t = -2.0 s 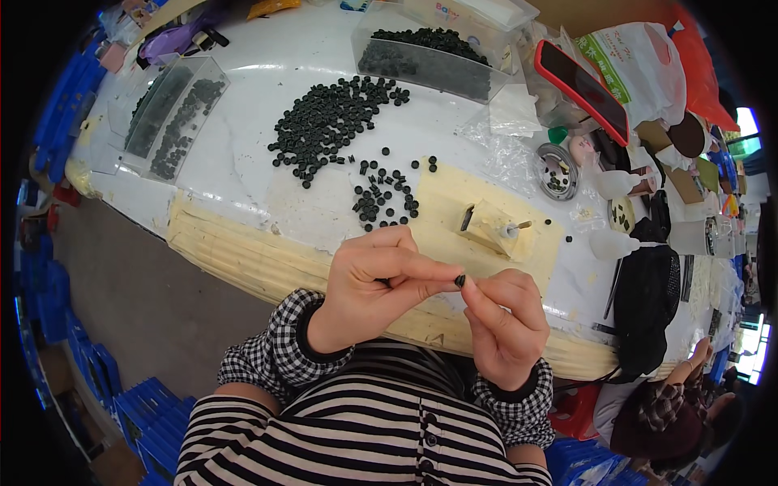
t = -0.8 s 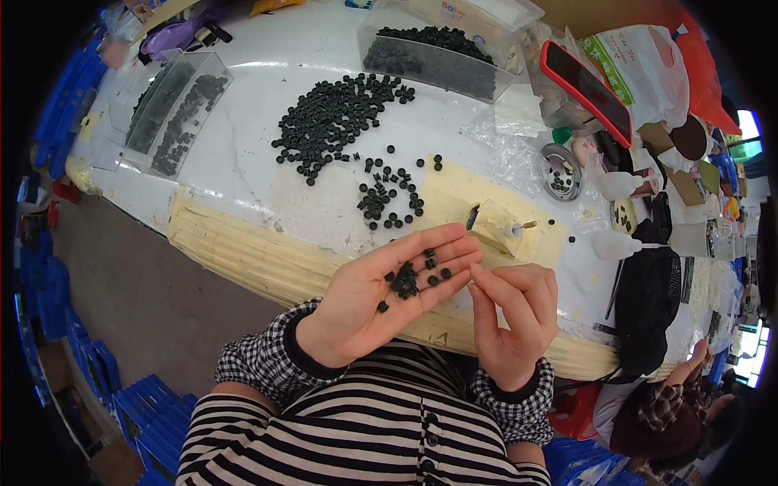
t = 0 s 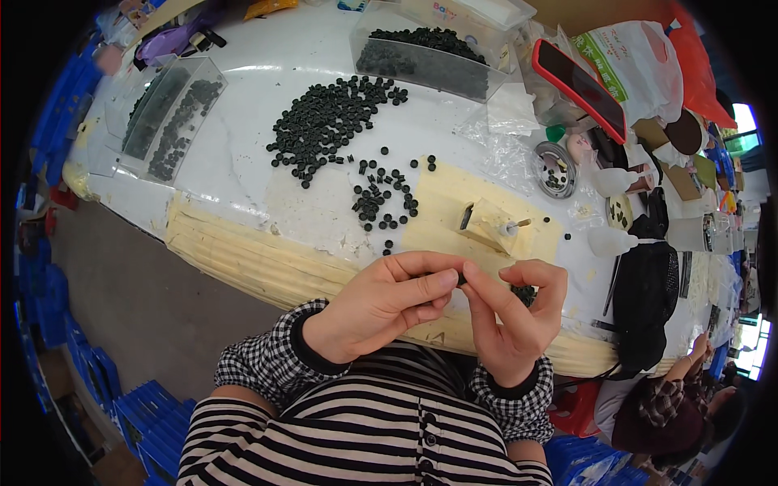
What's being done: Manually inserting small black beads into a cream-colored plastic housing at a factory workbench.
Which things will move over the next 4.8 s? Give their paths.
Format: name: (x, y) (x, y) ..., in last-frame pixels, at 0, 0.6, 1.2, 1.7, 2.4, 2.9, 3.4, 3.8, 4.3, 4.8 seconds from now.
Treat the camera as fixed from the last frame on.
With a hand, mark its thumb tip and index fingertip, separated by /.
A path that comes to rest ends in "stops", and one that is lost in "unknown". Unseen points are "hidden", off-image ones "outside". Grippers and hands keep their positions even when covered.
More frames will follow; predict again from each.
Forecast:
thin wooden applicator stick: (523, 222) (519, 227) (486, 264) (487, 263) (523, 225) stops
handful of black beads: (406, 269) (409, 260) (413, 265) (415, 269) (379, 272) (379, 283) stops
small black bead: (459, 278) (451, 258) (457, 269) (456, 268) (447, 260) (453, 267) (453, 269) stops
left hand: (445, 270)/(468, 265) (435, 260)/(458, 244) (438, 271)/(460, 259) (438, 268)/(460, 259) (440, 271)/(446, 246) (441, 278)/(449, 254) (442, 278)/(453, 257) (441, 277)/(449, 260) stops
right hand: (471, 288)/(473, 264) (525, 231)/(531, 214) (510, 259)/(502, 250) (514, 259)/(511, 250) (483, 286)/(488, 256) (456, 296)/(459, 266) (455, 299)/(457, 270) stops

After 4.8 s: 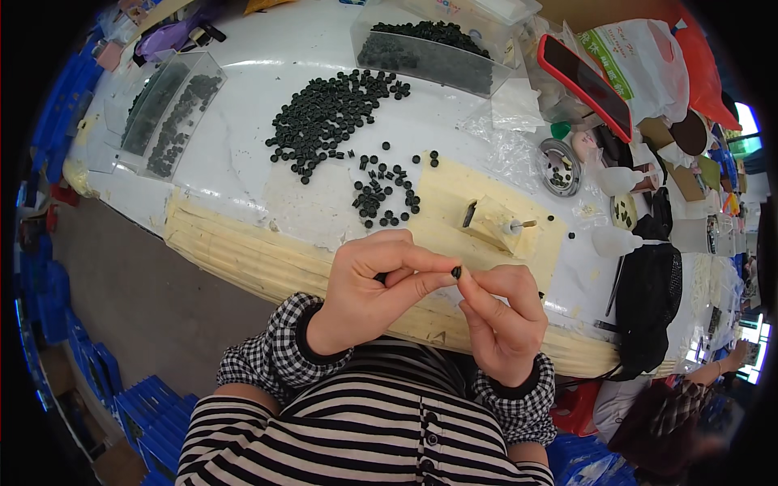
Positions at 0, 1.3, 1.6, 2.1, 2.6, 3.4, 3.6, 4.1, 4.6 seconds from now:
translucent squeeze glue bottle: (614, 241) (614, 241) (614, 241) (614, 241) (614, 241) (614, 241) (614, 241) (615, 245) (594, 252)
handful of black beads: (381, 278) (382, 282) (383, 281) (381, 278) (380, 276) (378, 273) (374, 270) (373, 262) (374, 263)
small black bead: (457, 272) (458, 272) (458, 272) (458, 270) (458, 270) (453, 263) (446, 258) (442, 251) (442, 253)

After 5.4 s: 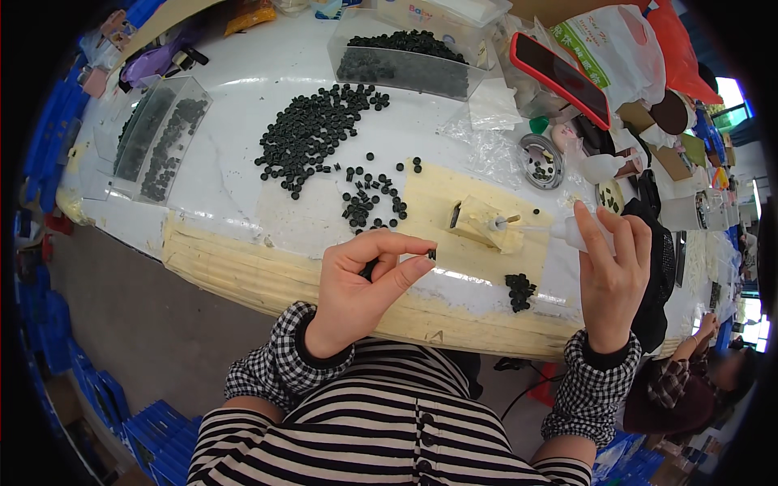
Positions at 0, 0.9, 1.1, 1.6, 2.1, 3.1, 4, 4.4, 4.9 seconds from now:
translucent squeeze glue bottle: (581, 232) (602, 238) (594, 238) (589, 230) stops
handful of black beads: hidden hidden hidden (368, 285) (367, 290) (356, 266) (424, 298) hidden hidden
small black bead: hidden (413, 249) (416, 249) (440, 271) (439, 274) hidden hidden hidden hidden
right hand: (594, 249)/(584, 204) (593, 239)/(606, 227) (588, 243)/(603, 228) (531, 307)/(534, 288) (452, 307)/(452, 275) (535, 284)/(538, 267) (462, 291)/(469, 271) stops

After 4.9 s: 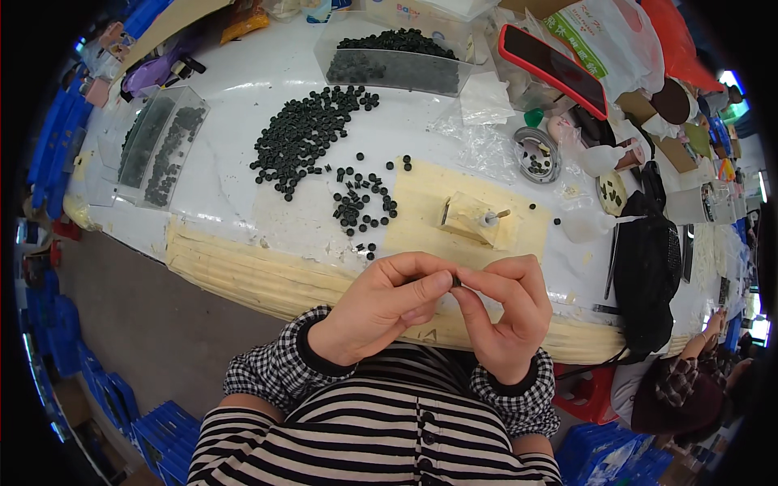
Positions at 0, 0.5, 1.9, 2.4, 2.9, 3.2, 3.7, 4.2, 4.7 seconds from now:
thin wooden applicator stick: (502, 214) (502, 214) (478, 249) (477, 249) (500, 215) (502, 221) stops
small black bead: (456, 281) (456, 275) (450, 253) (450, 253) (442, 246) (439, 250) (450, 251) (448, 257) (448, 260)
left hand: (437, 270)/(458, 273) (437, 271)/(458, 267) (431, 244)/(458, 245) (431, 244)/(459, 241) (429, 249)/(447, 240) (432, 259)/(439, 236) (438, 268)/(447, 239) (438, 269)/(444, 244) (437, 271)/(445, 246)
right hand: (457, 292)/(463, 267) (458, 286)/(465, 264) (499, 243)/(500, 235) (498, 244)/(495, 239) (508, 218)/(518, 215) (497, 252)/(504, 227) (456, 285)/(455, 254) stops

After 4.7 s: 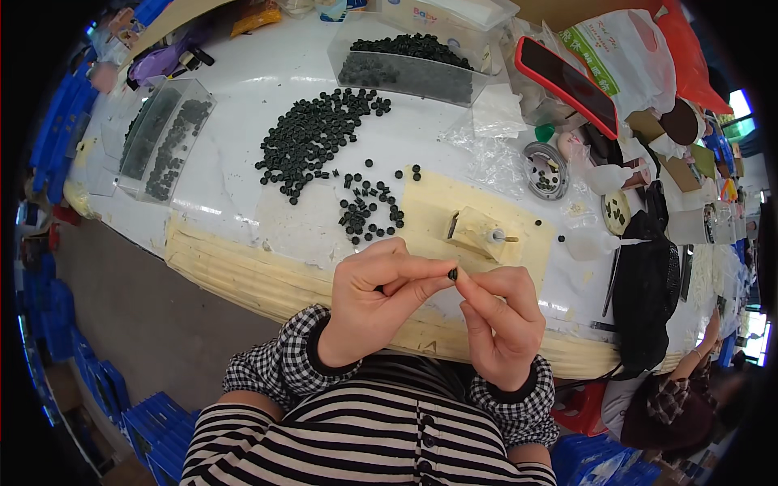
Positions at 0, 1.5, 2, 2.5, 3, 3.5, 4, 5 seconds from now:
handful of black beads: (378, 288) (377, 290) hidden hidden hidden hidden (403, 282) (415, 317)
left hand: (441, 284)/(451, 261) (441, 285)/(454, 258) (442, 288)/(452, 267) (440, 290)/(450, 266) (441, 284)/(453, 262) (372, 238)/(381, 209) (408, 270)/(435, 240) (431, 281)/(459, 286)

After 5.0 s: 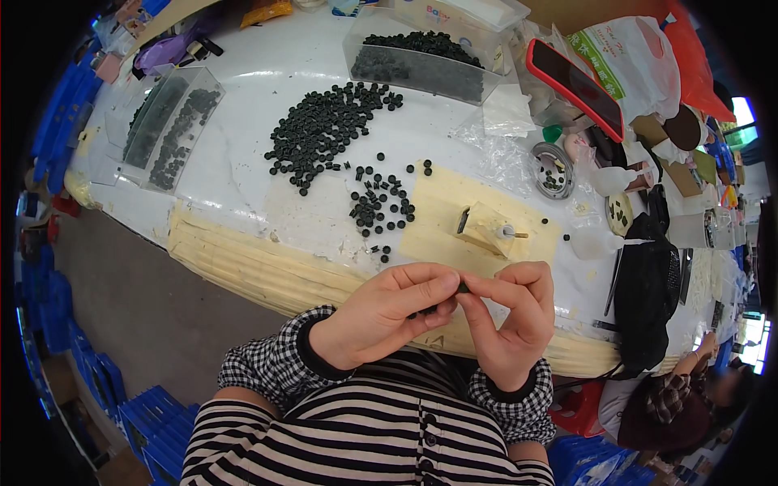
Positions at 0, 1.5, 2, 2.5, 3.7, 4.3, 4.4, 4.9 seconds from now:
thin wooden applicator stick: (520, 234) (513, 271) (492, 275) (523, 245) (517, 238) stops
handful of black beads: (424, 311) (409, 306) (407, 305) (406, 305) (395, 278) stops
small black bead: (462, 286) (459, 273) stops
left hand: (441, 275)/(468, 281) (441, 264)/(469, 264) unknown
right hand: (460, 297)/(473, 275) (528, 276)/(532, 268) (515, 275)/(511, 266) (537, 249)/(543, 246) (458, 297)/(463, 266) (454, 302)/(458, 269) stops

